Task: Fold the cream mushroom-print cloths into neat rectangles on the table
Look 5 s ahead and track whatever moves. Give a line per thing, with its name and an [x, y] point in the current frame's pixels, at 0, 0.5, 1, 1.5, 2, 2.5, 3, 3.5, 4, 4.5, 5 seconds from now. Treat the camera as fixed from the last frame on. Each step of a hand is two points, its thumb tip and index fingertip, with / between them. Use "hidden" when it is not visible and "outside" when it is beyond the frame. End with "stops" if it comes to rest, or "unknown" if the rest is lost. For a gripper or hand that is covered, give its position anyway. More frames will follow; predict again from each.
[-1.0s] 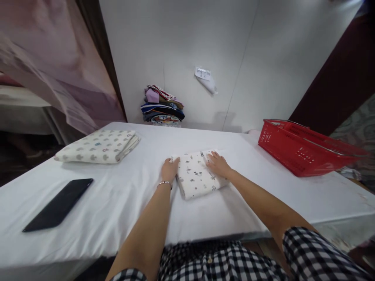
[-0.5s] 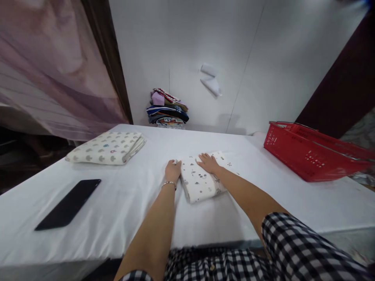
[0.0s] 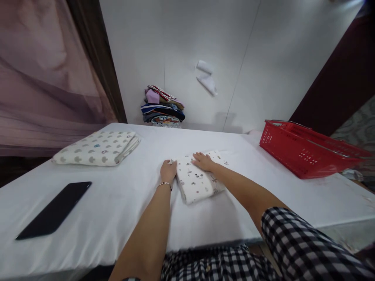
left hand: [175, 161]/[170, 160] [175, 161]/[170, 160] [175, 162]/[170, 160] [175, 161]/[170, 160] [175, 161]/[170, 160] [176, 161]/[170, 160] [176, 161]/[170, 160] [176, 161]/[170, 160] [180, 158]/[178, 154] [186, 165]/[184, 160] [186, 165]/[184, 160]
right hand: [192, 161]/[193, 154] [206, 157]/[208, 150] [217, 155]/[217, 152] unknown

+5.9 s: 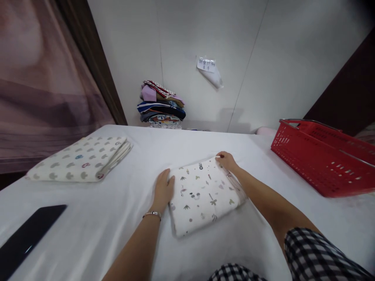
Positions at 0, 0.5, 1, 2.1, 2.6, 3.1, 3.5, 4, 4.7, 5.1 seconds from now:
cream cloth with small mixed prints: [204, 194] [203, 195] [203, 194] [204, 193] [204, 195] [215, 192] [219, 194] [217, 193] [221, 191] [225, 187]
left hand: [172, 176]/[170, 169] [172, 177]/[171, 171] [172, 177]/[171, 171] [172, 177]/[171, 171] [170, 175]/[166, 169] [171, 177]/[169, 170] [173, 178]/[171, 172] [202, 218]/[204, 223] [201, 200]/[202, 199] [207, 190]/[207, 190]
right hand: [216, 159]/[215, 158] [214, 159]/[214, 159] [193, 176]/[192, 164] [205, 166]/[200, 161] [206, 168]/[206, 163] [226, 172]/[230, 173] [231, 175]/[234, 175] [228, 177]/[226, 175] [232, 170]/[231, 174] [240, 174]/[240, 180]

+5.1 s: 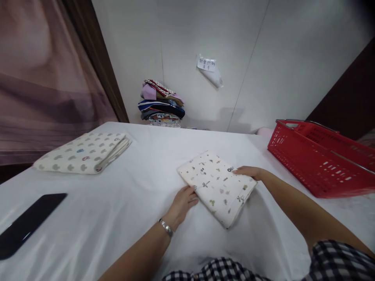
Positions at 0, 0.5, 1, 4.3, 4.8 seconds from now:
cream cloth with small mixed prints: [217, 185] [218, 186] [218, 198] hidden hidden
left hand: [197, 186]/[198, 186] [200, 184]/[199, 181] [207, 185]/[203, 182] unknown
right hand: [233, 173]/[232, 179] [229, 169]/[230, 168] [218, 192]/[220, 190] [330, 127]/[327, 125] [210, 182]/[204, 183]

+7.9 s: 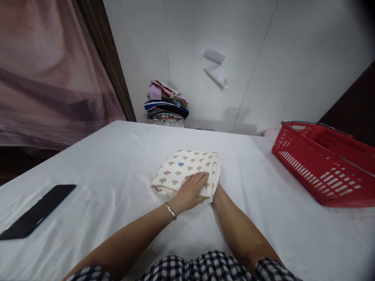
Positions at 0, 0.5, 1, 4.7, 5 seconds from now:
cream cloth with gray mushroom print: [187, 173] [183, 170] [168, 171] [206, 140] [202, 143]
left hand: [206, 197]/[210, 178] [158, 139]/[159, 144] unknown

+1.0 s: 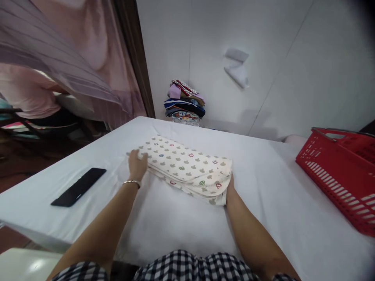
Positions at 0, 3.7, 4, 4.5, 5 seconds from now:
cream cloth with gray mushroom print: [183, 167] [223, 140] [218, 143] [218, 142] [204, 173]
right hand: [222, 167]/[211, 166] [263, 125]/[266, 119] [244, 176]/[243, 171] [248, 159]/[242, 155] [222, 221]/[214, 217]

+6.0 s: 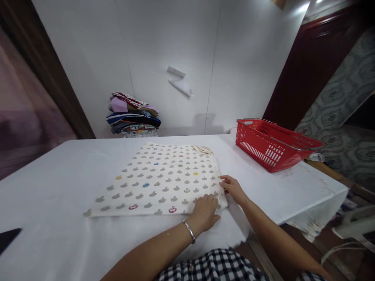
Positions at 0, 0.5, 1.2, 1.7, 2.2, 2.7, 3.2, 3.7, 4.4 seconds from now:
cream cloth with gray mushroom print: [165, 178] [167, 177] [166, 177] [167, 177] [167, 182] [163, 181] [165, 178] [165, 186] [161, 189]
left hand: [219, 216]/[217, 205] [210, 190]/[207, 195] [220, 200]/[219, 202] [211, 192]/[209, 197] [191, 194]/[193, 196] [192, 193]/[194, 196] [186, 178]/[187, 180] [166, 169]/[174, 168] [167, 169]/[168, 169]
right hand: [220, 182]/[219, 179] [219, 183]/[217, 177] [222, 195]/[220, 187] [215, 161]/[212, 159] [207, 150]/[206, 152] [207, 149]/[207, 150] [191, 152]/[190, 153] [183, 180]/[177, 180] [188, 182]/[186, 187]

